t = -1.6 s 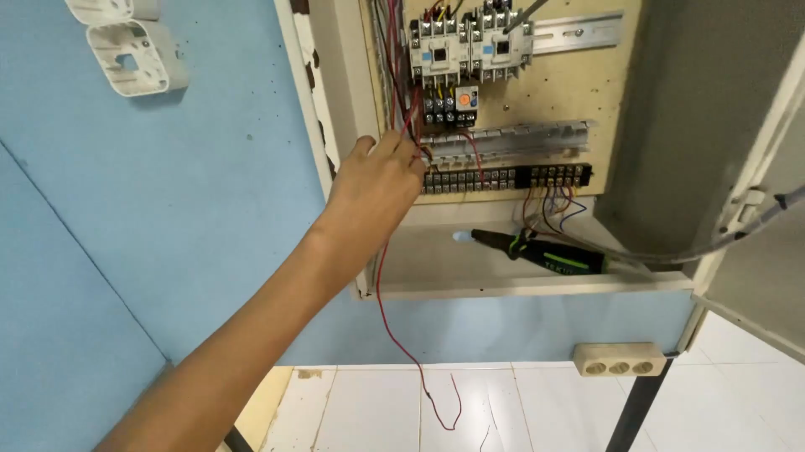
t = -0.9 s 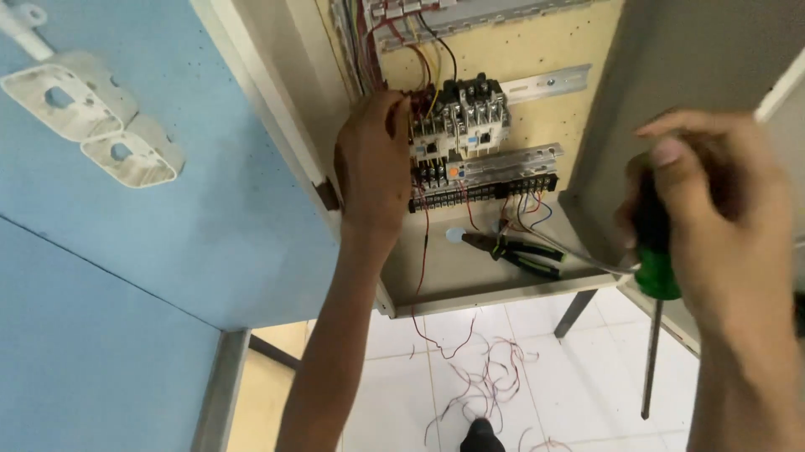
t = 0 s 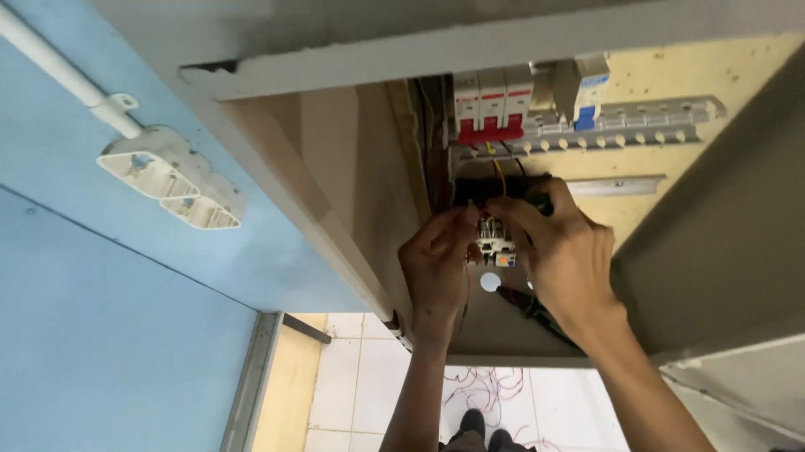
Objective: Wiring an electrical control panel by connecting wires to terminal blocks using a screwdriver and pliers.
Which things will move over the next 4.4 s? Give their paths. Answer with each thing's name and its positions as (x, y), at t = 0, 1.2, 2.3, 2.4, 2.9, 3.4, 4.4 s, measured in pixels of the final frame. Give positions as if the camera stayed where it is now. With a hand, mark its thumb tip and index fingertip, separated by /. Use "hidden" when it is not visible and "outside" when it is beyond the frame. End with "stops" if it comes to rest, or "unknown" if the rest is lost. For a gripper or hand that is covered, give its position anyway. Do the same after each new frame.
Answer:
green and black screwdriver: (540, 203) (624, 335) (513, 246) (511, 245) (479, 325) (522, 274) (493, 307)
long red wire: (468, 286) (454, 281) (461, 292) (461, 292) (455, 306) (465, 290) (455, 293)
left hand: (475, 215)/(478, 212) (484, 191)/(485, 179) (471, 207)/(460, 202) (473, 208)/(461, 202) (472, 219)/(473, 218) (476, 221)/(474, 218) (472, 219)/(476, 226)
right hand: (514, 209)/(495, 201) (637, 266)/(642, 240) (478, 222)/(486, 218) (476, 220)/(483, 220) (481, 238)/(478, 240) (499, 253)/(495, 247) (537, 254)/(525, 267)

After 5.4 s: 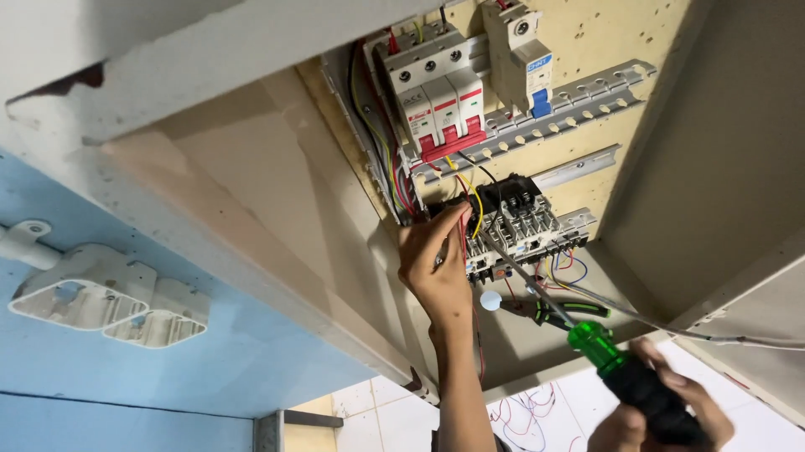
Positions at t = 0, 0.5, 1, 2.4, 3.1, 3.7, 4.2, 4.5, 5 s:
green and black screwdriver: (589, 340) (568, 353) (566, 348) (577, 329) (578, 326) (595, 326) (580, 327) (572, 326) (569, 325)
long red wire: (478, 329) (482, 331) (483, 325) (485, 322) (488, 320) (493, 322) (492, 329) stops
left hand: (455, 218)/(457, 205) (459, 216)/(460, 202) (465, 216)/(464, 200) (462, 210)/(472, 196) (460, 206)/(470, 197) (459, 210)/(475, 199) (464, 212)/(477, 201) (457, 228)/(476, 203) (457, 243)/(469, 205)
right hand: (656, 421)/(685, 398) (604, 417)/(633, 431) (590, 425)/(600, 399) (606, 419)/(615, 392) (620, 409)/(613, 388) (649, 407)/(635, 380) (607, 411)/(636, 374) (618, 405)/(649, 364) (609, 407)/(652, 369)

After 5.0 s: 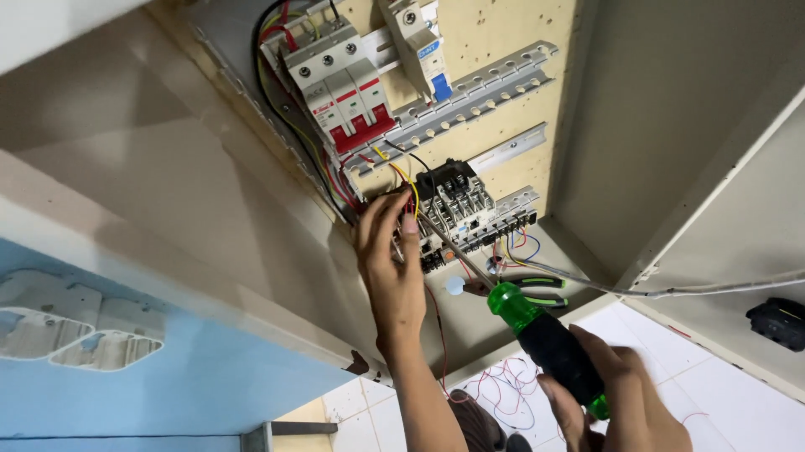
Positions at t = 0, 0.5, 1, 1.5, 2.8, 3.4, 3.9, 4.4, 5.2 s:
left hand: (395, 233)/(403, 195) (400, 219)/(410, 196) (392, 224)/(412, 198) (390, 225)/(408, 198) (422, 300)/(419, 263) (532, 332)/(569, 343) (488, 334)/(526, 308) (480, 326)/(515, 300) (448, 249)/(415, 224)
right hand: (545, 372)/(580, 332) (561, 381)/(548, 341) (542, 381)/(580, 339) (517, 376)/(522, 348) (568, 364)/(578, 367) (519, 363)/(532, 317) (534, 416)/(535, 376) (553, 387)/(579, 381) (534, 338)/(509, 298)

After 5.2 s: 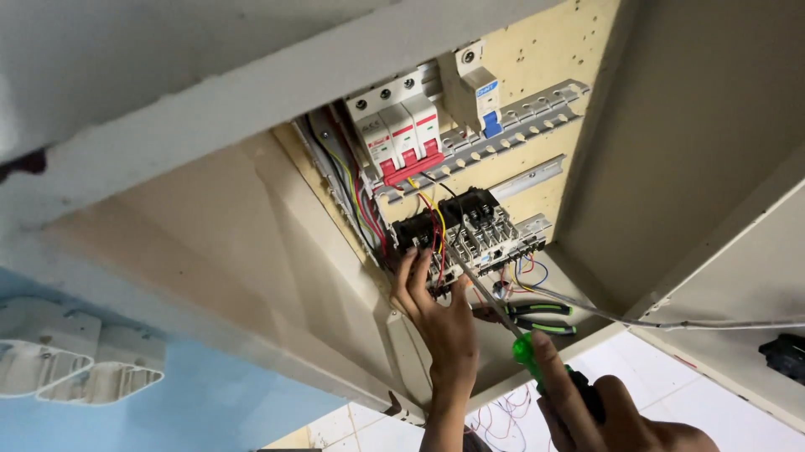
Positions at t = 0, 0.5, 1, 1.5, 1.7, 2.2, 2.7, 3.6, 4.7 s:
green and black screwdriver: (526, 349) (506, 364) (582, 407) (571, 420) (560, 436) outside (527, 418) (488, 415) (496, 432)
long red wire: (441, 257) (441, 257) (423, 282) (448, 329) (446, 324) (446, 329) (445, 332) (450, 348) (450, 365)
left hand: (463, 278)/(431, 251) (468, 278)/(427, 253) (423, 299)/(423, 290) (429, 312)/(426, 304) (425, 307)/(415, 300) (427, 301)/(420, 302) (419, 296)/(411, 296) (425, 296)/(418, 299) (447, 347)/(436, 331)
right hand: (563, 375)/(540, 334) (552, 397)/(506, 398) outside outside/(554, 433) outside/(563, 445) outside outside/(557, 430) outside/(488, 420) outside/(508, 422)

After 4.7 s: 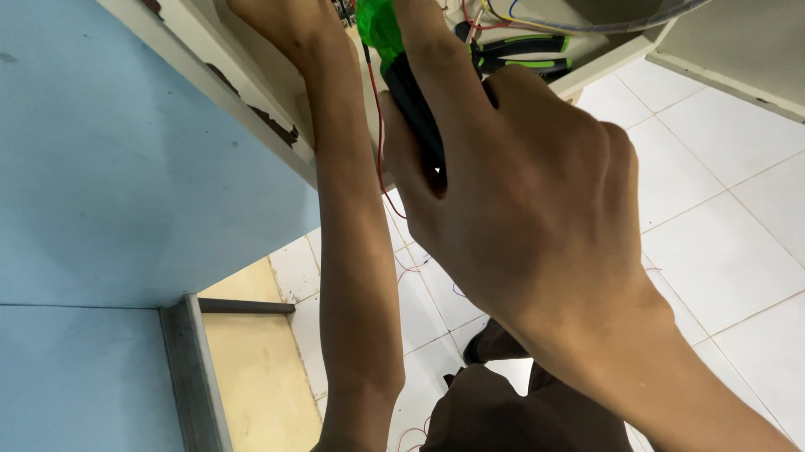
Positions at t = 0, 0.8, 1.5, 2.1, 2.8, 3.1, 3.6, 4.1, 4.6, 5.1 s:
green and black screwdriver: (384, 31) (379, 6) (366, 2) outside outside (484, 47) (588, 144) (561, 152) (574, 150) (459, 107)
long red wire: (380, 126) (382, 133) outside outside outside outside (323, 3) outside outside (334, 10)
left hand: (351, 47)/(333, 22) (373, 125)/(357, 65) outside outside outside (318, 3)/outside outside (326, 1)/outside outside outside/(322, 1)
right hand: (400, 98)/outside (390, 18)/(417, 96) (446, 40)/(374, 103) (462, 96)/outside outside/(384, 28) (533, 86)/(500, 92) (625, 173)/(605, 150) (603, 171)/(585, 149) (621, 168)/(598, 141) (502, 127)/(468, 89)

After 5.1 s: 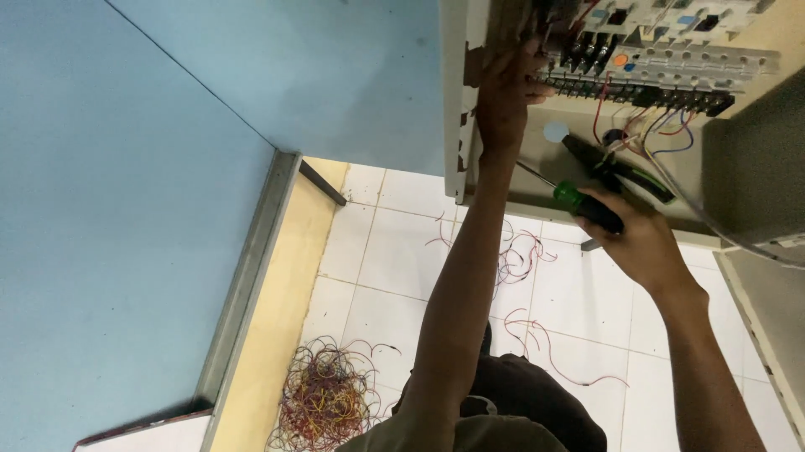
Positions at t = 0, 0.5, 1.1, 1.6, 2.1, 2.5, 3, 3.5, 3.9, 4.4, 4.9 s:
green and black screwdriver: (567, 195) (550, 172) (574, 167) (598, 161) stops
long red wire: (543, 69) (538, 70) (547, 99) (686, 113) (615, 175) (610, 140) (642, 116) (720, 79) (769, 92) (740, 95) (696, 143)
left hand: (526, 55)/(540, 56) (535, 31)/(542, 57) (549, 44)/(548, 52) (558, 72)/(551, 58) (554, 62)/(546, 58) (515, 70)/(531, 56) (527, 73)/(549, 49) (580, 111)/(591, 70) (565, 116)/(580, 75) (584, 115)/(628, 81) (654, 133)/(697, 109)
right hand: (583, 224)/(584, 185) (573, 202)/(565, 160) (549, 149)/(536, 144) (747, 159)/(730, 162) (676, 199)/(664, 192) (677, 152)/(665, 139) (661, 142)/(647, 132) (735, 75)/(729, 84) outside/(787, 89) (765, 93)/(745, 103) (739, 88)/(724, 95)

